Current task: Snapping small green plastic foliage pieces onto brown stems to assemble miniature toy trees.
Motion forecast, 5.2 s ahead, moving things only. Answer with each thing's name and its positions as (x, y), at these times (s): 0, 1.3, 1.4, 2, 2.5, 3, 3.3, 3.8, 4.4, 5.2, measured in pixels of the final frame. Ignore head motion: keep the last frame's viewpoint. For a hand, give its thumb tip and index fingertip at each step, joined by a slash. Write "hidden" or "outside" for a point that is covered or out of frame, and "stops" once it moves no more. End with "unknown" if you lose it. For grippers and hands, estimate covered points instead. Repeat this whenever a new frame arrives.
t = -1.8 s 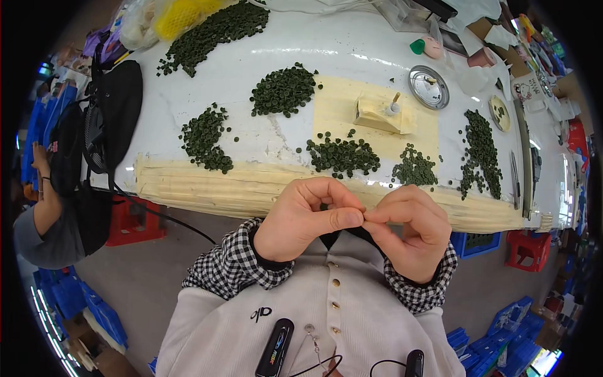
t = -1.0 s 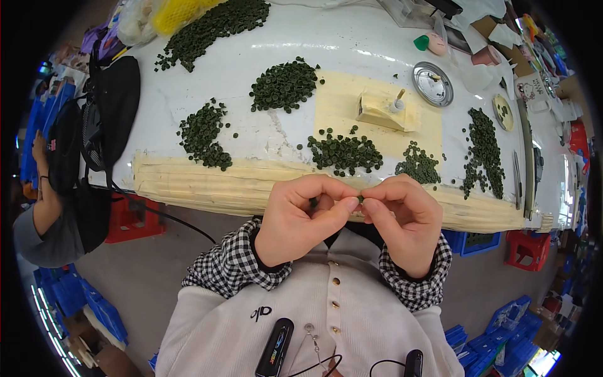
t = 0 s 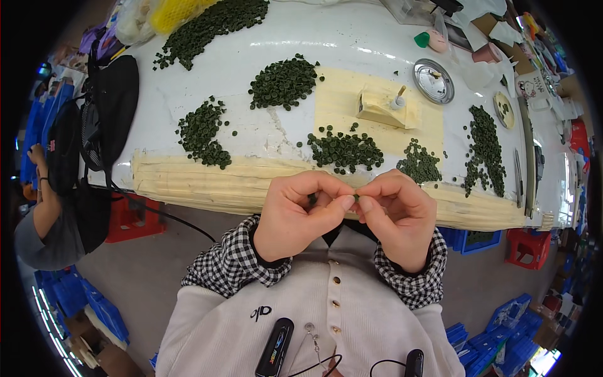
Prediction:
small green foliage piece: hidden hidden hidden hidden hidden hidden (346, 185) (355, 192) (356, 190) (359, 202)
left hand: (345, 201)/(349, 197) (309, 163)/(334, 168) (315, 168)/(336, 175) (329, 175)/(349, 168) (330, 182)/(340, 176) (330, 184)/(343, 176) (331, 183)/(346, 174) (345, 196)/(351, 184) (344, 198)/(349, 182) (346, 208)/(352, 203)
right hand: (364, 203)/(361, 191) (382, 189)/(376, 182) (382, 191)/(378, 184) (378, 193)/(378, 179) (376, 194)/(375, 174) (374, 198)/(375, 185) (371, 198)/(373, 186) (366, 199)/(369, 187) (364, 197)/(368, 186) (368, 207)/(371, 198)

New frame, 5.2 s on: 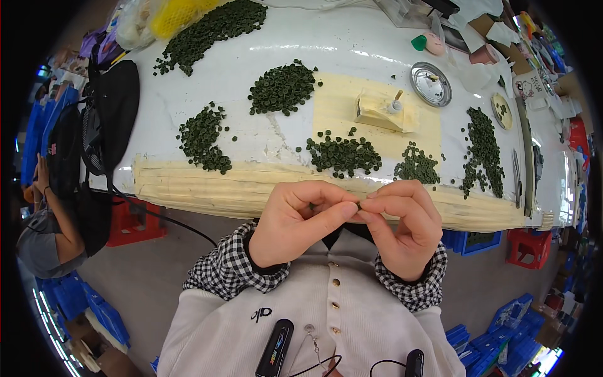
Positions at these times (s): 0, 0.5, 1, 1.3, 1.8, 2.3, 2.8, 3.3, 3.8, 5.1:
left hand: (345, 212)/(351, 206) (345, 211)/(352, 205) (345, 212)/(349, 206) (345, 209)/(349, 204) (313, 161)/(307, 166) (291, 161)/(308, 150) (292, 155)/(318, 160) (319, 182)/(340, 184) (332, 191)/(352, 182) (343, 199)/(355, 186)

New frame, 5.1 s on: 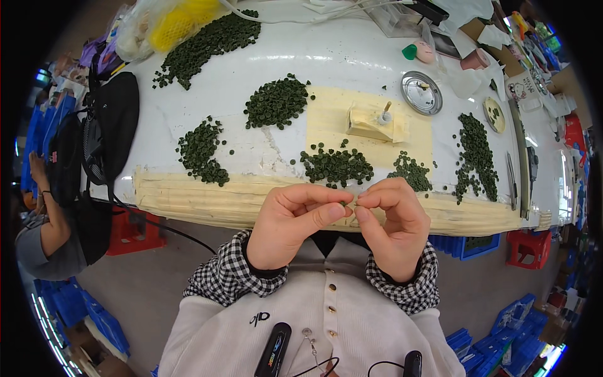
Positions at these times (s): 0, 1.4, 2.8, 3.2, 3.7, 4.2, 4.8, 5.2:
left hand: (336, 209)/(347, 196) (336, 215)/(344, 208) (338, 211)/(344, 206) (338, 212)/(344, 206) (313, 187)/(316, 177) (260, 152)/(323, 142) (338, 212)/(361, 201) (333, 218)/(342, 209)
right hand: (358, 212)/(364, 203) (354, 217)/(358, 206) (356, 212)/(358, 205) (354, 212)/(357, 205) (395, 195)/(398, 183) (371, 211)/(376, 200) (352, 220)/(361, 211) (358, 220)/(363, 209)

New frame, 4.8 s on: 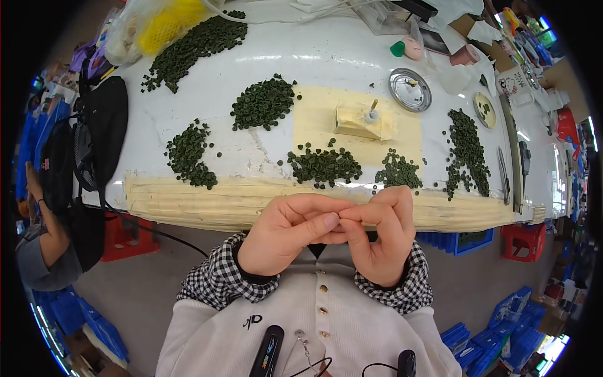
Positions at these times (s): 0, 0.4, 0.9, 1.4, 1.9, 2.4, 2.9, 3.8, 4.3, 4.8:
small green foliage piece: hidden hidden hidden (330, 202) (335, 203) (326, 188) (330, 198) (339, 218) (341, 230) (338, 217)
left hand: (326, 212)/(349, 200) (321, 219)/(330, 209) (317, 209)/(327, 202) (319, 208)/(328, 193) (323, 214)/(328, 199) (313, 206)/(323, 193) (315, 208)/(324, 196) (328, 225)/(332, 213) (330, 232)/(341, 227) (325, 225)/(334, 218)
right hand: (340, 220)/(349, 211) (347, 219)/(351, 209) (392, 176)/(395, 170) (366, 195)/(371, 192) (343, 201)/(347, 198) (346, 213)/(336, 191) (359, 221)/(336, 197) (344, 222)/(348, 214) (339, 238)/(351, 226) (346, 218)/(347, 210)

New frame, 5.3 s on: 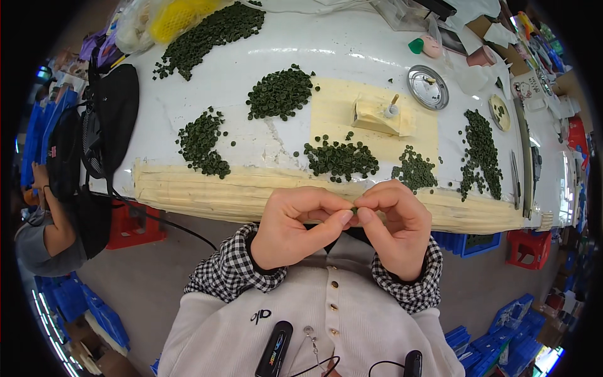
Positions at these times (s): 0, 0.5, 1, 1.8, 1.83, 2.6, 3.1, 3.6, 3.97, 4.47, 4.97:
left hand: (341, 219)/(350, 211) (341, 215)/(350, 208) (344, 210)/(345, 198) (313, 167)/(317, 154) (310, 167)/(314, 153) (221, 152)/(188, 134) (213, 139)/(195, 140) (211, 138)/(198, 136) (193, 127)/(188, 133) (155, 117)/(157, 123) (151, 116)/(152, 130)
right hand: (361, 214)/(362, 205) (360, 210)/(362, 201) (361, 205)/(360, 195) (372, 197)/(371, 185) (373, 197)/(372, 185) (368, 205)/(369, 195) (362, 207)/(362, 198) stops

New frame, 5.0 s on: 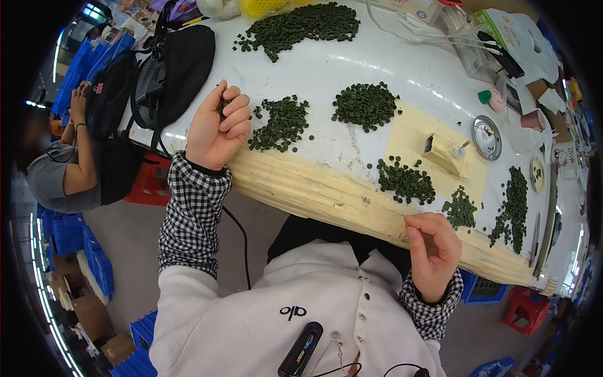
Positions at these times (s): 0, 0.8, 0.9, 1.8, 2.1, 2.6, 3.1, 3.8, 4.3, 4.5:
handful of green foliage pieces: (223, 107) (348, 198) (350, 201) (373, 228) (373, 232) (369, 210) (368, 206) (374, 210) (377, 214) (377, 217)
small green foliage piece: hidden hidden hidden hidden (400, 250) (396, 219) (400, 214) (410, 220) (415, 226) (416, 232)
left hand: (227, 83)/(227, 97) (359, 169)/(376, 181) (382, 189)/(398, 199) (395, 240)/(402, 245) (394, 251)/(399, 247) (390, 225)/(395, 220) (392, 217)/(402, 216) (403, 222)/(409, 219) (410, 227)/(413, 225) (409, 233)/(412, 231)

